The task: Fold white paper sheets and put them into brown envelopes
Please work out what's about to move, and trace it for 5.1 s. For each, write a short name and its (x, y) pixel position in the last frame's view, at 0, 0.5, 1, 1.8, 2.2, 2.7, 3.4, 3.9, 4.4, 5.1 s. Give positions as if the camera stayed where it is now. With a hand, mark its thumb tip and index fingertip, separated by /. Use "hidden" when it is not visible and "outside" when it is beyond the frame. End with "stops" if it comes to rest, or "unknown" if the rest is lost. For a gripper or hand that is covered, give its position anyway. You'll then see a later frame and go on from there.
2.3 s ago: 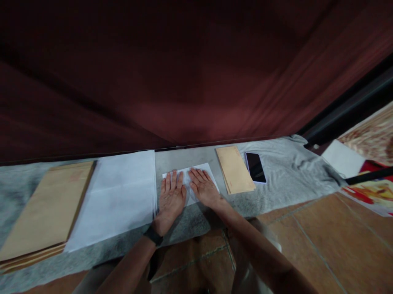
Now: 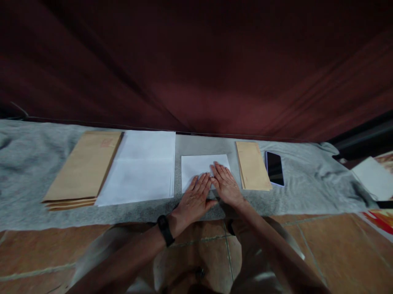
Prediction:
left hand: (216, 202)/(212, 181) (208, 189)/(200, 169) (202, 181)/(195, 164) (202, 170)/(199, 156) (198, 168)/(193, 154) (197, 166)/(191, 154) (198, 163)/(201, 155) (213, 181)/(220, 172) (203, 168)/(204, 157) (210, 207)/(214, 184)
right hand: (212, 180)/(211, 167) (216, 178)/(218, 165) (221, 177)/(225, 165) (218, 174)/(222, 162) (228, 172)/(230, 167) (229, 168)/(227, 170) (213, 195)/(206, 189) (212, 204)/(202, 198) (214, 204)/(205, 195) (217, 204)/(213, 185)

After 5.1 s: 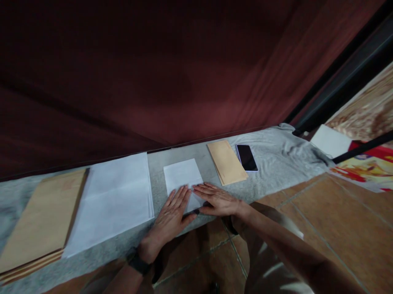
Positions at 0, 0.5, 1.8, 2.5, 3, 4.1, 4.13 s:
folded white paper sheet: (185, 185) (185, 185) (186, 183) (184, 179) stops
left hand: (195, 215)/(192, 191) (191, 211)/(190, 194) (176, 200)/(176, 199) (171, 187)/(169, 193) (170, 181)/(167, 186) (170, 178)/(167, 182) (170, 178)/(167, 183)
right hand: (201, 210)/(192, 192) (191, 195)/(189, 181) (205, 190)/(206, 195) (199, 177)/(203, 180) (198, 170)/(201, 172) (181, 187)/(179, 176) (181, 187)/(179, 176)

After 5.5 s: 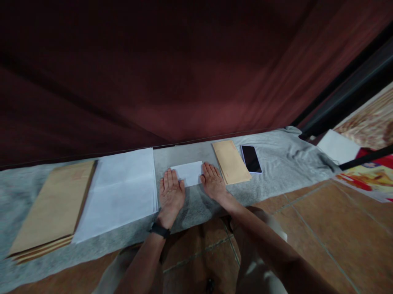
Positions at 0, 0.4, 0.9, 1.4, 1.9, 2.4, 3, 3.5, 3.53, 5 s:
left hand: (180, 182)/(173, 171) (180, 182)/(172, 171) (190, 180)/(185, 168) (189, 178)/(185, 167) (183, 181)/(180, 169) (179, 182)/(174, 170) (199, 181)/(196, 168) (188, 182)/(186, 169) (188, 182)/(186, 169) (176, 185)/(171, 172)
right hand: (203, 177)/(203, 166) (191, 180)/(191, 169) (198, 176)/(199, 165) (199, 175)/(199, 165) (187, 180)/(185, 170) (196, 176)/(198, 165) (200, 177)/(198, 166) (197, 176)/(195, 165) (195, 177)/(193, 166) (202, 178)/(202, 166)

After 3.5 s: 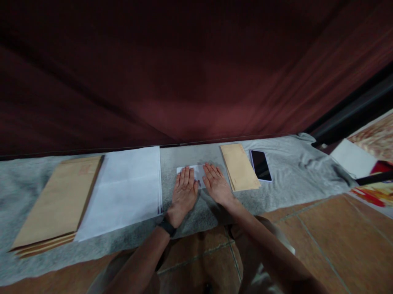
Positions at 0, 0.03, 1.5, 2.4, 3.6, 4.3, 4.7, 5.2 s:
left hand: (195, 184)/(192, 170) (194, 185)/(192, 170) (182, 187)/(178, 173) (194, 180)/(192, 167) (186, 181)/(180, 168) (206, 196)/(202, 178) (205, 199)/(202, 180) (203, 197)/(194, 178)
right hand: (204, 180)/(202, 168) (202, 181)/(200, 168) (209, 182)/(209, 169) (199, 177)/(201, 166) (200, 187)/(199, 174) (207, 183)/(206, 170) (209, 181)/(209, 169) (213, 179)/(212, 169)

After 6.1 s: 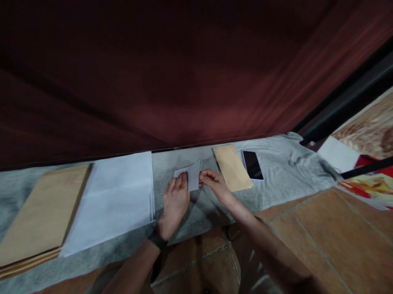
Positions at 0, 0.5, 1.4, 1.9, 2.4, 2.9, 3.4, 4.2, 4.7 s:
folded white paper sheet: (187, 178) (185, 176) (187, 185) (188, 185) (187, 185) (186, 185) (185, 186) (188, 185) (189, 185)
left hand: (187, 184)/(187, 174) (184, 181)/(183, 178) (180, 189)/(181, 177) (185, 195)/(187, 179) (179, 193)/(174, 179) (172, 189)/(169, 177) (173, 193)/(169, 180) (194, 192)/(186, 177) (184, 193)/(179, 178)
right hand: (201, 175)/(201, 177) (199, 180)/(200, 179) (192, 185)/(189, 176) (186, 193)/(185, 179) (197, 187)/(200, 173) (200, 185)/(202, 172) (195, 188)/(195, 175) (191, 193)/(188, 179) (201, 185)/(200, 173)

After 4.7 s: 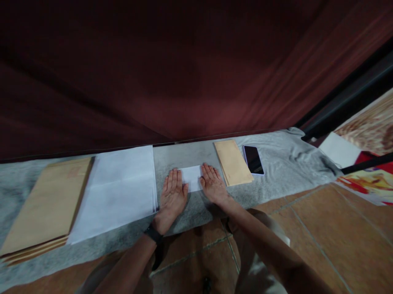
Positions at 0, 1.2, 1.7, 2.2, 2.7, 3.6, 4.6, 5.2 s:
left hand: (186, 186)/(180, 172) (191, 197)/(190, 180) (194, 199)/(193, 182) (193, 199)/(186, 182) (188, 199)/(176, 183) (186, 201)/(183, 184) (188, 185)/(189, 171) (184, 186)/(180, 172)
right hand: (202, 179)/(201, 167) (195, 194)/(190, 181) (200, 190)/(198, 176) (203, 189)/(203, 175) (204, 189)/(205, 174) (199, 196)/(200, 179) (189, 181)/(190, 170) (197, 180)/(199, 167)

